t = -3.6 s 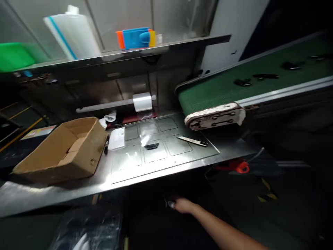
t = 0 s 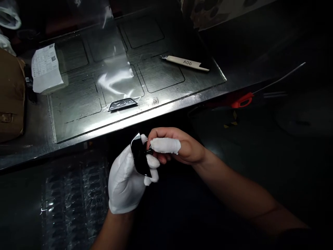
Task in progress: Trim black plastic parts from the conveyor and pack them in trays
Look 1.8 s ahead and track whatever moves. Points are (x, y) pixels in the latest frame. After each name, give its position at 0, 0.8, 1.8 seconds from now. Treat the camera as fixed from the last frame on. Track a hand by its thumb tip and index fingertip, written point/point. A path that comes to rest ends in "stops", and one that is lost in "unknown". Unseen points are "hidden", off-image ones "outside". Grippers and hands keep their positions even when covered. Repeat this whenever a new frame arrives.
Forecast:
left hand: (130, 154)/(143, 139) (140, 154)/(144, 141) (145, 161)/(144, 149)
right hand: (153, 146)/(152, 149) (154, 146)/(148, 150) (145, 156)/(144, 153)

